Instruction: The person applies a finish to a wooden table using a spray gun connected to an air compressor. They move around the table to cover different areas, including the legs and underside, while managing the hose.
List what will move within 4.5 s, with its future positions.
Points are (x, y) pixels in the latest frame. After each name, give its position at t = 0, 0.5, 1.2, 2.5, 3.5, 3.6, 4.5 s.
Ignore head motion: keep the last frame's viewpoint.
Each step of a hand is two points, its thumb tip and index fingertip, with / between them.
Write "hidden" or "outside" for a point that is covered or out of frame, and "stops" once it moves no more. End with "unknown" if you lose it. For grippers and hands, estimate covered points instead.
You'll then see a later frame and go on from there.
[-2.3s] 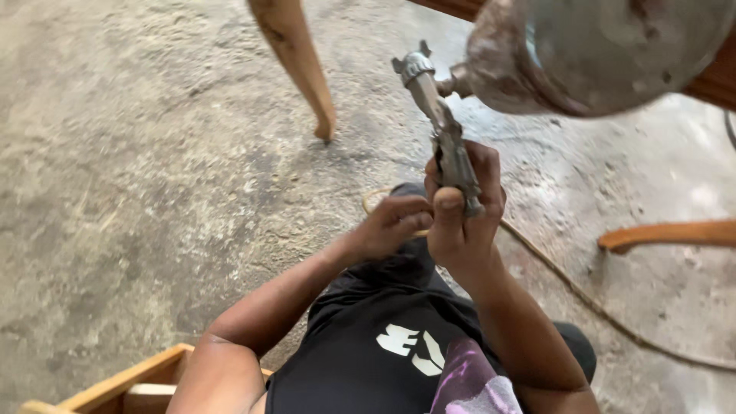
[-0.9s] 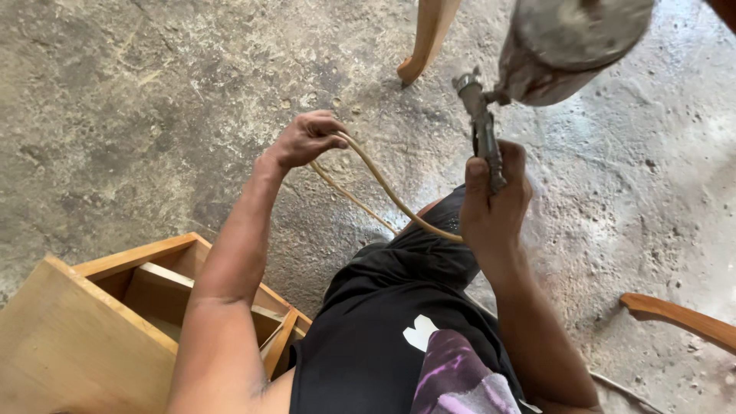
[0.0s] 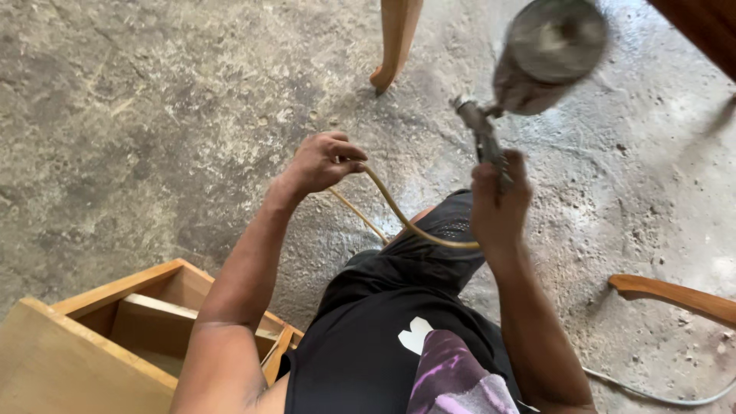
metal spray gun with paint cup: (520, 86) (530, 67) (447, 111) (604, 166) outside outside outside
long yellowish air hose: (382, 190) (391, 177) (386, 209) (423, 186) (613, 365) (666, 406) outside
left hand: (364, 169)/(366, 162) (369, 158)/(366, 153) (383, 185)/(371, 186) (402, 166)/(402, 155) (635, 328)/(632, 309) (701, 370)/(695, 347) outside
right hand: (483, 162)/(484, 163) (493, 143)/(494, 141) (432, 145)/(437, 155) (552, 231)/(556, 198) outside outside outside

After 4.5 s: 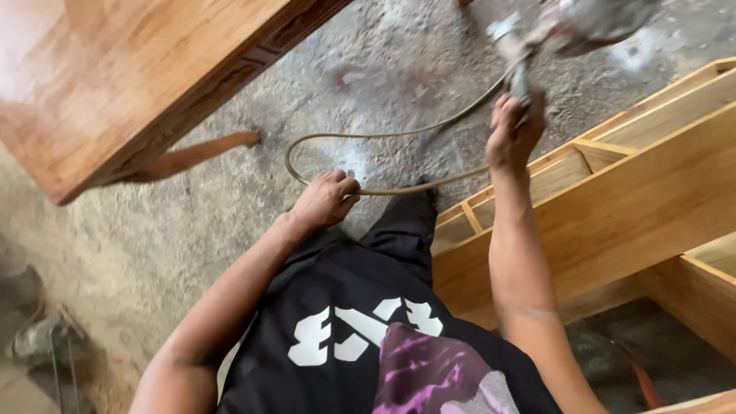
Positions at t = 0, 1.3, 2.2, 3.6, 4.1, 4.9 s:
metal spray gun with paint cup: (558, 34) (221, 219) (188, 243) (502, 96) (525, 76) (589, 27)
long yellowish air hose: (379, 192) (222, 298) (212, 302) (292, 223) (301, 217) (306, 216)
left hand: (355, 199)/(353, 195) (194, 304)/(197, 301) (191, 302)/(188, 296) (259, 235)/(261, 228) (261, 225)/(264, 222) (270, 224)/(266, 220)
right hand: (514, 96)/(505, 94) (228, 260)/(231, 246) (198, 281)/(212, 267) (489, 108)/(479, 102) (515, 99)/(509, 86) (583, 40)/(573, 38)

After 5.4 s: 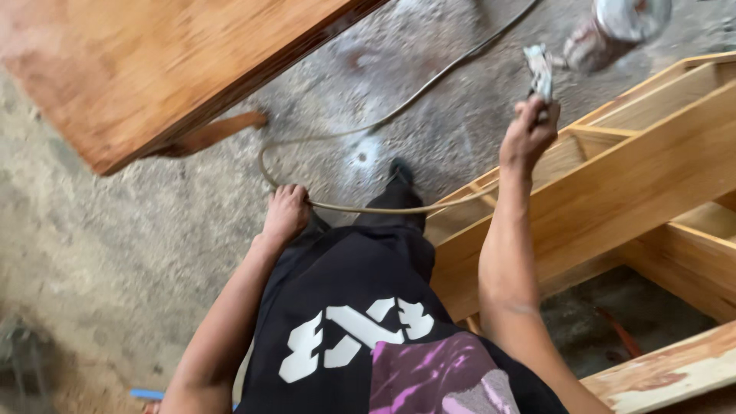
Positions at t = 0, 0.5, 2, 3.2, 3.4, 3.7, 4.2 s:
metal spray gun with paint cup: (587, 48) (441, 294) (217, 286) (208, 235) (205, 245) (214, 215) (211, 195)
long yellowish air hose: (343, 209) (275, 238) (98, 302) (189, 240) (190, 240) (196, 223) (201, 209)
left hand: (308, 203)/(307, 196) (256, 202)/(258, 189) (126, 264)/(129, 267) (181, 230)/(182, 228) (174, 227)/(178, 225) (179, 207)/(183, 205) (188, 194)/(187, 193)
right hand: (543, 90)/(534, 94) (424, 329)/(435, 297) (185, 297)/(196, 284) (199, 253)/(209, 246) (193, 257)/(203, 248) (206, 230)/(215, 227) (201, 211)/(212, 209)

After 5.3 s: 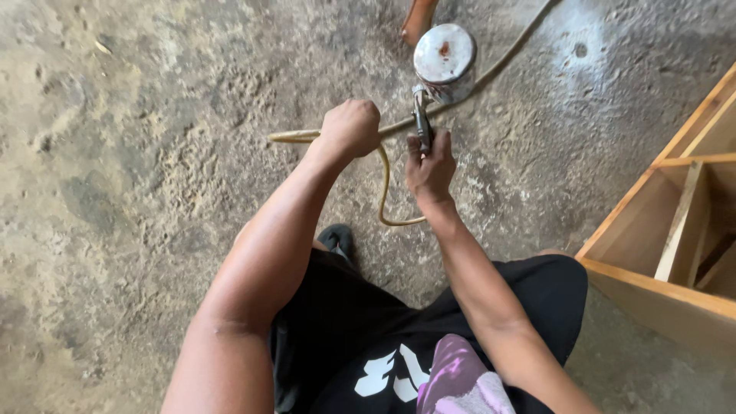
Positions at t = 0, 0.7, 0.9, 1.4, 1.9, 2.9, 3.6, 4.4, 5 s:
metal spray gun with paint cup: (437, 76) (584, 44) outside outside outside outside hidden hidden hidden
long yellowish air hose: (385, 170) (413, 161) (426, 152) (430, 122) (428, 126) (427, 170) outside hidden hidden
left hand: (371, 135)/(366, 134) (383, 119)/(382, 122) (397, 112)/(399, 110) (397, 92)/(398, 88) (394, 96)/(398, 94) (424, 103)/(416, 92) outside unknown
right hand: (414, 139)/(425, 139) (527, 155)/(527, 137) (587, 152)/(578, 127) (644, 155)/(658, 67) (714, 109)/(705, 38) outside/(725, 191) unknown

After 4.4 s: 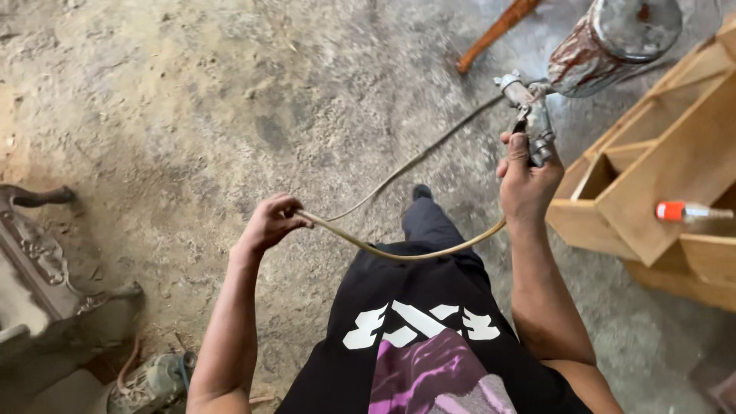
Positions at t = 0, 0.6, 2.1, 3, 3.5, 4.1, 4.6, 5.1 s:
metal spray gun with paint cup: (575, 71) outside outside outside outside outside outside outside
long yellowish air hose: (343, 233) (357, 41) outside outside outside outside outside outside
left hand: (311, 223)/(302, 214) (330, 31)/(331, 21) outside outside outside outside outside outside
right hand: (520, 134)/(514, 134) outside outside outside outside outside outside outside

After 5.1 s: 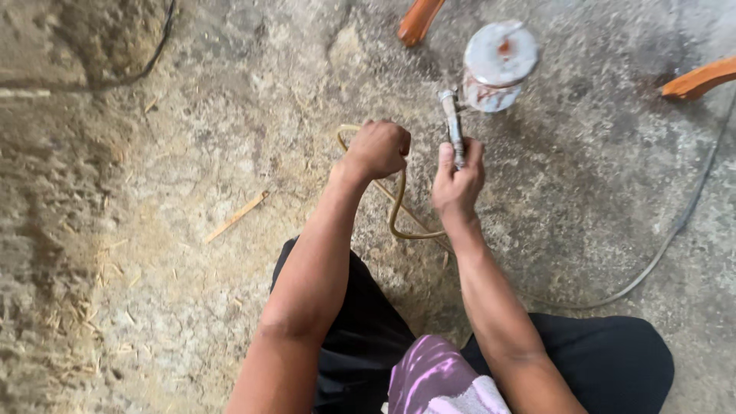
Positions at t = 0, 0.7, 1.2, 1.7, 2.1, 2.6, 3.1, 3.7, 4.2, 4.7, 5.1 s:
metal spray gun with paint cup: (485, 87) outside outside outside outside outside outside outside outside outside outside
long yellowish air hose: (399, 198) (455, 159) (475, 147) (478, 147) (477, 153) (481, 133) (491, 137) (502, 152) (505, 166) (521, 169) (514, 170)
left hand: (400, 156)/(404, 152) (443, 111)/(441, 101) (456, 103)/(450, 93) (457, 105)/(455, 93) (460, 108)/(456, 99) (453, 102)/(450, 94) (466, 108)/(463, 99) (482, 122)/(481, 109) (487, 125)/(485, 115) (495, 134)/(498, 121) (492, 128)/(494, 117)
right hand: (449, 145)/(453, 146) (603, 124)/(596, 115) (696, 78)/(685, 63) (706, 40)/(687, 37) outside outside outside outside outside outside outside

